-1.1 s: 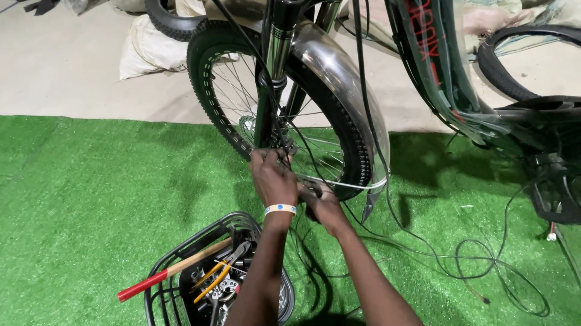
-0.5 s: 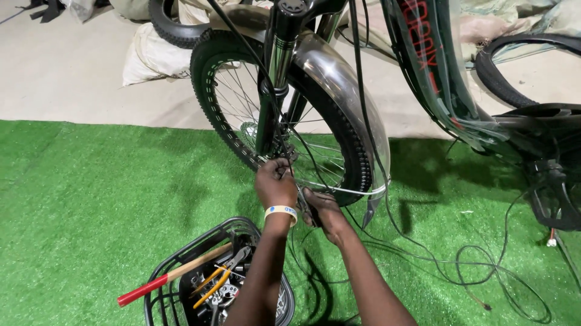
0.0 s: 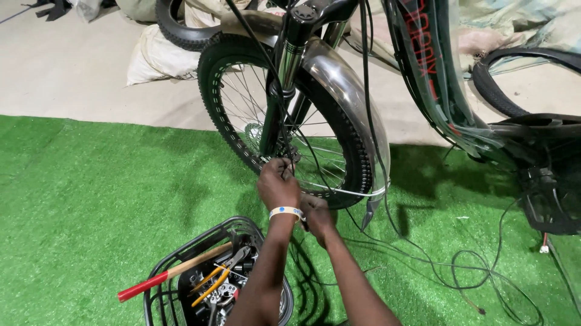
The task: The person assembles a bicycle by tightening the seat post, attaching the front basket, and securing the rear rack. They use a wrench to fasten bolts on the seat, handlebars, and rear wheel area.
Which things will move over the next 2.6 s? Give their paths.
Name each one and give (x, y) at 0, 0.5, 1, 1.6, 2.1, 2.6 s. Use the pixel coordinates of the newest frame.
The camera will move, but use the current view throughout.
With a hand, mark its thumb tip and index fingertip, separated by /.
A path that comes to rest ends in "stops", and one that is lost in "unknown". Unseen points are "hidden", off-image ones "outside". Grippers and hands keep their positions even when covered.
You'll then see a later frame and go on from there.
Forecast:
folding hex key multi-tool: (304, 216) (329, 214) (301, 235) (225, 270) (208, 288) (121, 252)
left hand: (290, 172)/(290, 167) (288, 177)/(291, 183) (245, 171)/(254, 180) (40, 233)/(91, 238) (186, 263)/(174, 254) (129, 281)/(115, 267)
right hand: (299, 200)/(292, 200) (315, 203)/(321, 206) (284, 229)/(288, 233) (240, 237)/(238, 256) (204, 261)/(202, 247) (115, 238)/(114, 224)

